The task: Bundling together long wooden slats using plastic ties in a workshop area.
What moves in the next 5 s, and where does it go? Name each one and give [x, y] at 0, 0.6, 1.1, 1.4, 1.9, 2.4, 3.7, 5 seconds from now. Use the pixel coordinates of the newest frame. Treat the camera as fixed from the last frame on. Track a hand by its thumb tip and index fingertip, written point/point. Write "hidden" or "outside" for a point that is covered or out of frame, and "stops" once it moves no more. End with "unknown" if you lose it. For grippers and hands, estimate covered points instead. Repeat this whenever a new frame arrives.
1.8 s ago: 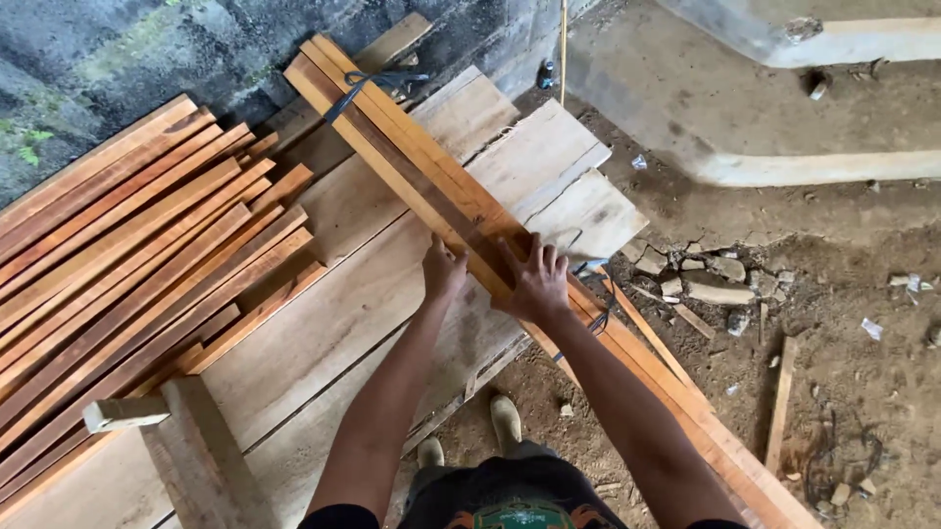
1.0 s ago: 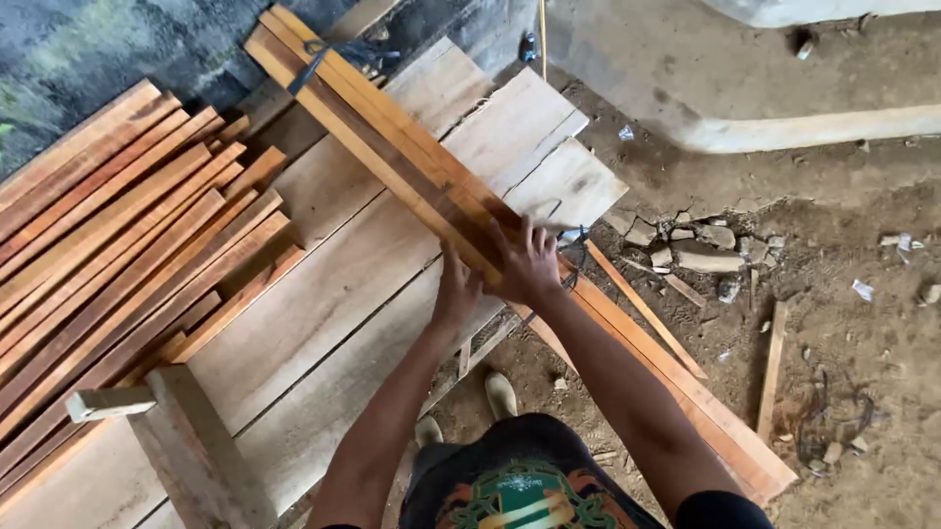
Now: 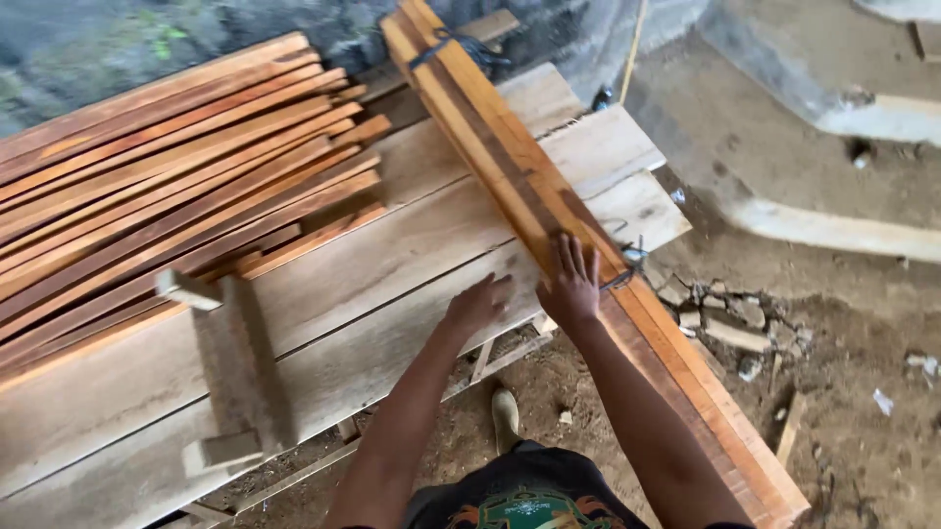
tied bundle of wooden slats: [576, 267] [514, 49] stops
left hand: [503, 306]/[510, 277] [326, 389]/[321, 348] [59, 508]/[22, 470] outside [34, 497]/outside [67, 494]/[8, 467] outside outside
right hand: [539, 283]/[550, 242] [359, 351]/[369, 308] [162, 426]/[170, 367] [139, 439]/[144, 381] [249, 358]/[271, 304] [308, 343]/[309, 284] [132, 193]/[139, 168] [101, 156]/[93, 122]

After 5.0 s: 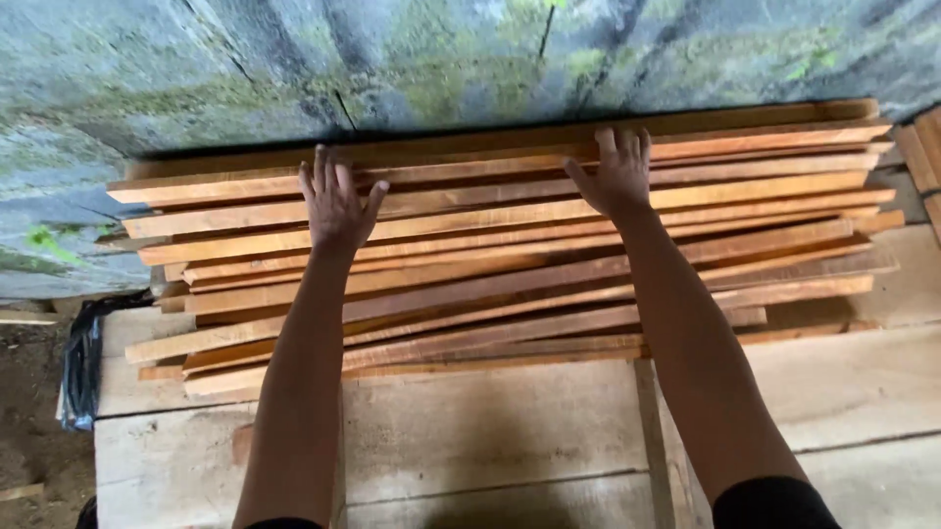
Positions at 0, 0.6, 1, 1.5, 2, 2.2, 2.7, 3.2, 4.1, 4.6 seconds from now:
long reddish wooden slat: [500, 193] [509, 222] [531, 263] [531, 413] [533, 425] [531, 420] [529, 392] [526, 406] stops
left hand: [386, 188]/[351, 171] [373, 265]/[365, 249] [385, 291]/[368, 279] [372, 445]/[339, 425] [408, 456]/[385, 436] [413, 458]/[395, 430] [418, 421]/[401, 399] [399, 438]/[394, 415] [406, 447]/[400, 445] [398, 440]/[392, 434]
right hand: [567, 171]/[598, 142] [587, 223]/[595, 197] [608, 268]/[633, 245] [637, 430]/[669, 408] [603, 438]/[623, 405] [600, 426]/[616, 398] [600, 400]/[615, 378] [601, 408]/[619, 380] [610, 402]/[617, 383] [609, 405]/[619, 390]

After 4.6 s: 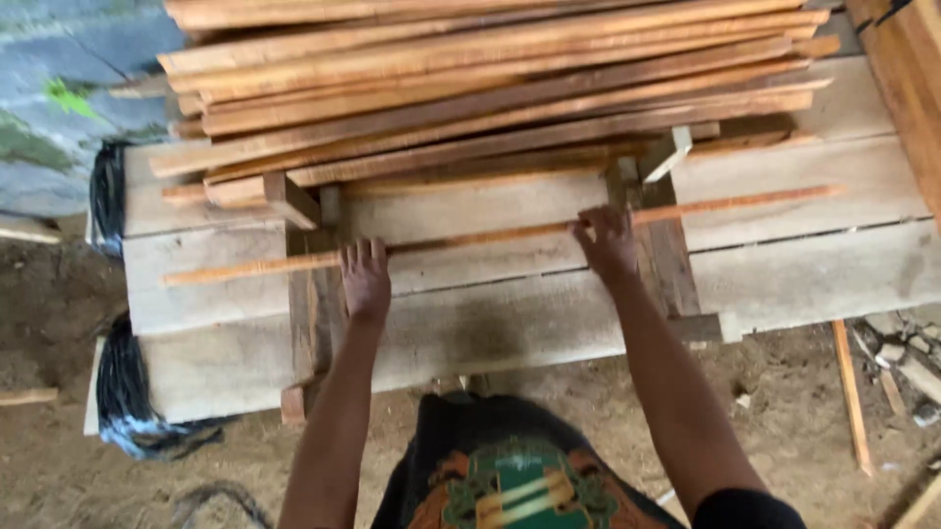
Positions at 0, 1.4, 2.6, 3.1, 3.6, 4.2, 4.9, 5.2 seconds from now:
long reddish wooden slat: [500, 235] [488, 218] [478, 219] [482, 219] [489, 241] [490, 251] [485, 263] [489, 263]
left hand: [383, 254]/[376, 245] [371, 227]/[367, 219] [364, 235]/[354, 223] [367, 235]/[359, 231] [368, 264]/[365, 254] [372, 274]/[363, 263] [387, 299]/[376, 274] [404, 300]/[390, 274]
right hand: [568, 225]/[577, 211] [562, 211]/[565, 200] [545, 216]/[562, 210] [559, 215]/[557, 204] [561, 236]/[569, 218] [554, 250]/[568, 239] [551, 274]/[557, 249] [522, 282]/[534, 251]

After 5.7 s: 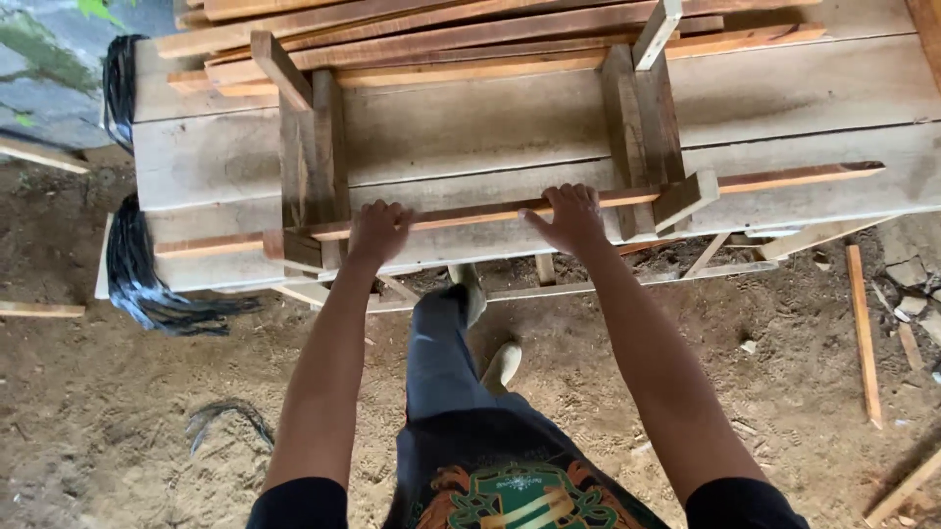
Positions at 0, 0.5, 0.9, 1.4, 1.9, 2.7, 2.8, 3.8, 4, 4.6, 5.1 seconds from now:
long reddish wooden slat: [512, 210] [506, 216] [507, 219] [505, 229] [512, 236] [508, 218] [508, 226] [495, 215] [499, 218] [508, 241] [508, 241]
left hand: [417, 219]/[398, 228] [405, 212]/[398, 235] [405, 213]/[401, 231] [410, 230]/[404, 242] [395, 218]/[395, 242] [398, 217]/[397, 234] [399, 214]/[396, 232] [389, 205]/[389, 218] [390, 206]/[390, 219] [410, 249]/[401, 267] [422, 176]/[416, 178]
right hand: [522, 220]/[544, 206] [523, 205]/[547, 215] [522, 211]/[549, 213] [548, 219]/[556, 211] [596, 185]/[607, 208] [601, 180]/[608, 196] [603, 180]/[610, 195] [593, 182]/[599, 198] [593, 180]/[598, 194] [567, 208]/[591, 223] [577, 151]/[586, 156]

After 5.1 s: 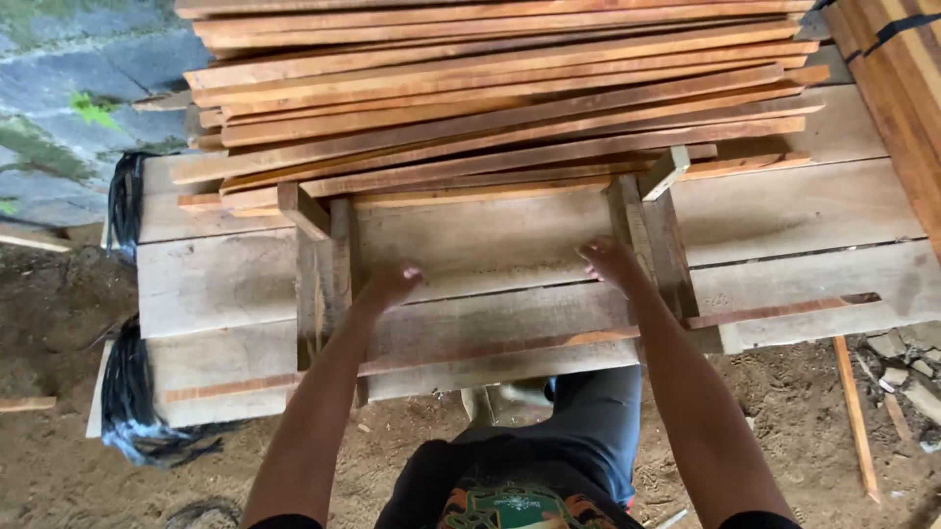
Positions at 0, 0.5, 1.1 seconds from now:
left hand: [427, 274]/[420, 273] [401, 156]/[400, 146] [399, 112]/[392, 84]
right hand: [578, 248]/[586, 250] [572, 115]/[575, 111] [585, 77]/[591, 51]

